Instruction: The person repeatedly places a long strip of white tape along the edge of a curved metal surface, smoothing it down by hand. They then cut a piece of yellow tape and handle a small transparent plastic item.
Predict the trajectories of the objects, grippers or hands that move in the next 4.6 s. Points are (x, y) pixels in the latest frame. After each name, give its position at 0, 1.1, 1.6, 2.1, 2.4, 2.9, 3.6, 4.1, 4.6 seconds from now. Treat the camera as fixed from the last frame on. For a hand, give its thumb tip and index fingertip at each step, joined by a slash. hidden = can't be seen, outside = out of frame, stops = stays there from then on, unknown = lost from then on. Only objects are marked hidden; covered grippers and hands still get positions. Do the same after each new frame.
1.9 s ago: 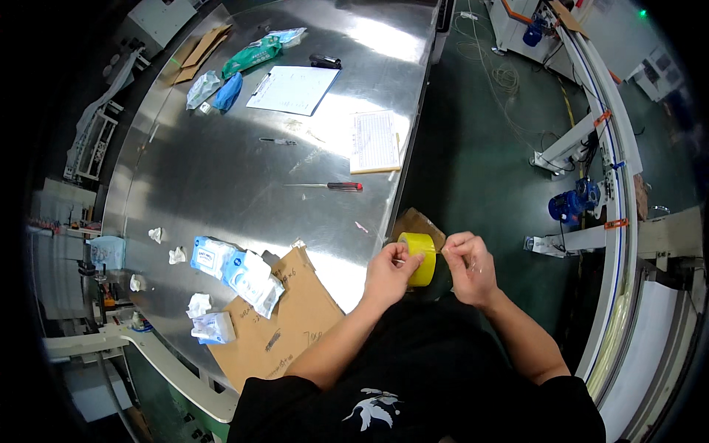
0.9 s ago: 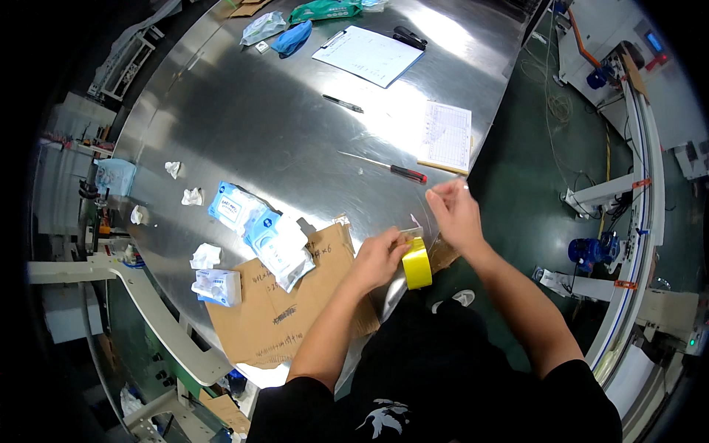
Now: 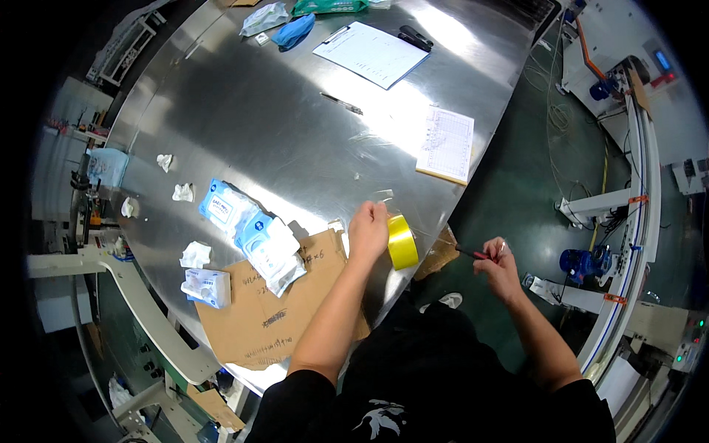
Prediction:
yellow tape roll: (402, 243) (403, 237) (401, 237) (400, 238) (402, 238) (401, 236) (399, 234) (389, 227) (371, 211)
screwdriver with red and black handle: (455, 247) (456, 264) (464, 264) (463, 264) (465, 263) (465, 241) (457, 218) (417, 205) (417, 205)
clear tape strip: hidden hidden hidden hidden hidden hidden (401, 198) (360, 191) (298, 181)
small crinkled clear tape piece: (502, 247) (508, 279) (504, 284) hidden hidden hidden hidden (420, 236) (461, 251)
left hand: (381, 204)/(380, 213) (403, 211)/(398, 209) (403, 210)/(398, 207) (403, 214)/(399, 210) (402, 218)/(402, 214) (394, 226)/(404, 220) (390, 209)/(388, 209) (361, 207)/(361, 209) (295, 193)/(303, 198)
right hand: (477, 264)/(493, 256) (475, 279)/(489, 277) (477, 283)/(488, 280) (475, 279)/(490, 277) (476, 278)/(488, 277) (491, 240)/(500, 241) (457, 227)/(467, 232) (385, 244)/(403, 237) (364, 229)/(383, 223)

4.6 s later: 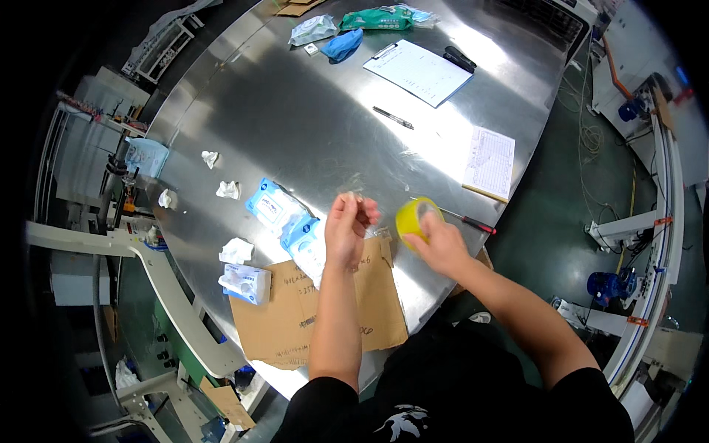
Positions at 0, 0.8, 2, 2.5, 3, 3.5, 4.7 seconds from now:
yellow tape roll: (418, 221) (404, 209) stops
clear tape strip: (354, 186) (518, 295) (573, 439) outside outside outside outside
small crinkled clear tape piece: (501, 262) (572, 291) outside outside outside stops
left hand: (351, 197)/(358, 203) (519, 291)/(506, 299) (568, 434)/(576, 424) (580, 442)/(582, 439) outside stops
right hand: (412, 237)/(430, 233) (537, 289)/(558, 290) outside outside outside outside outside

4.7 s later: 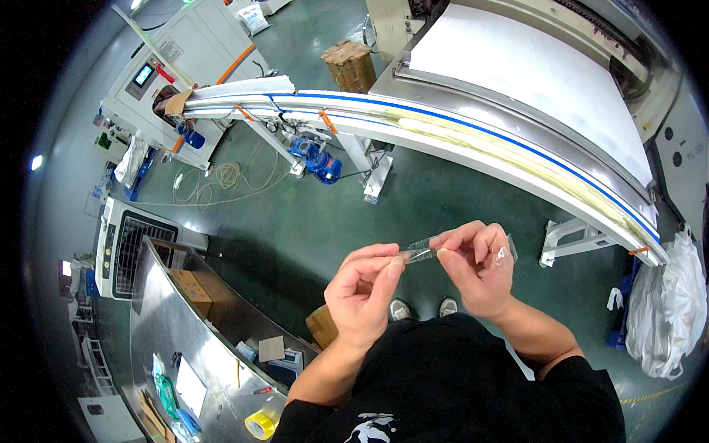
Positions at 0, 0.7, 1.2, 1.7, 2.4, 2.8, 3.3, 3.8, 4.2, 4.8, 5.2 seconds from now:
clear tape strip: (419, 251) (419, 247) (418, 251) (416, 252) (406, 240) (391, 252) (405, 259) (415, 261) (427, 261) (425, 239) (413, 244)
small crinkled clear tape piece: (505, 253) (508, 251) (502, 253) (503, 255) (500, 245) (467, 246) (438, 272) (427, 269) (400, 253) (366, 233) (347, 222)
left hand: (395, 266)/(394, 260) (389, 263)/(386, 258) (395, 264)/(392, 259) (401, 268)/(387, 246) (378, 265)/(367, 239) (387, 259)/(390, 251) (421, 273)/(428, 265) (415, 275)/(417, 271) (424, 280)/(421, 270) (380, 280)/(373, 278) (378, 265)/(357, 236)
right hand: (445, 257)/(474, 255) (454, 248)/(479, 250) (435, 260)/(470, 248) (437, 254)/(474, 249) (439, 244)/(470, 242) (424, 266)/(436, 236) (422, 298)/(414, 229) (444, 263)/(439, 229) (432, 260)/(431, 246) (446, 227)/(436, 225) (439, 246)/(422, 233)

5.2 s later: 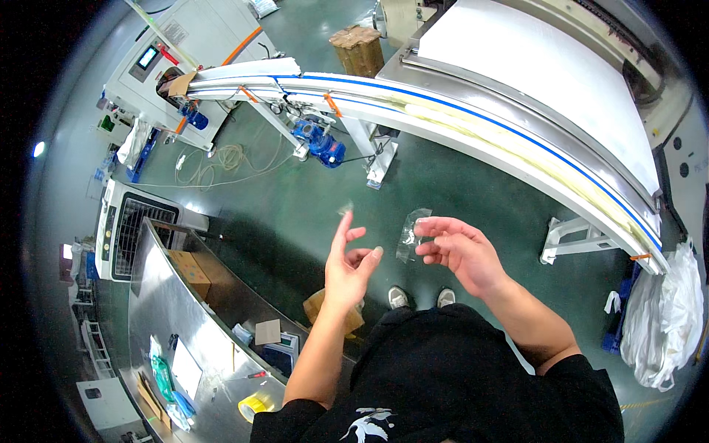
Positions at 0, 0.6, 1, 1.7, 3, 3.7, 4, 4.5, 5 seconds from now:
clear tape strip: (412, 235) (439, 254) (438, 241) (436, 247) hidden hidden (429, 274) (430, 290) (431, 305)
small crinkled clear tape piece: (346, 208) (392, 194) (392, 194) (381, 198) (485, 253) (457, 284) (371, 216) (416, 215) (413, 221)
left hand: (376, 254)/(355, 223) (425, 261)/(395, 206) (423, 258)/(397, 207) (421, 257)/(387, 207) (430, 277)/(462, 256) (419, 287)/(434, 279) (413, 260)/(386, 230) (396, 268)/(416, 233) (425, 306)/(402, 244)
right hand: (439, 238)/(422, 223) (433, 291)/(408, 224) (427, 300)/(395, 235) (422, 247)/(390, 250) (413, 268)/(394, 267) (413, 304)/(397, 282) (412, 311)/(386, 284) (416, 319)/(388, 301) (413, 313)/(391, 292)

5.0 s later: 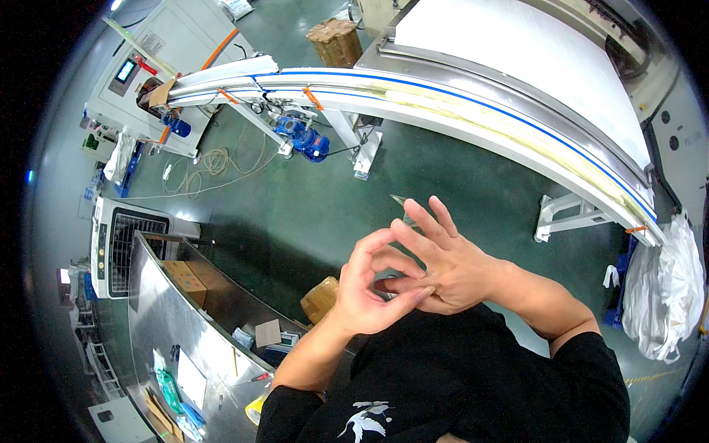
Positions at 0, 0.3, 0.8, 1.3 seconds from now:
clear tape strip: (427, 289) (414, 274) (414, 271) (401, 262)
small crinkled clear tape piece: (401, 205) (395, 199) (385, 202) (393, 200)
left hand: (420, 291)/(392, 229) (408, 275)/(382, 244) (406, 269)/(383, 243) (402, 260)/(383, 243)
right hand: (409, 299)/(384, 279) (402, 286)/(386, 266) (396, 284)/(378, 261) (394, 277)/(382, 255)

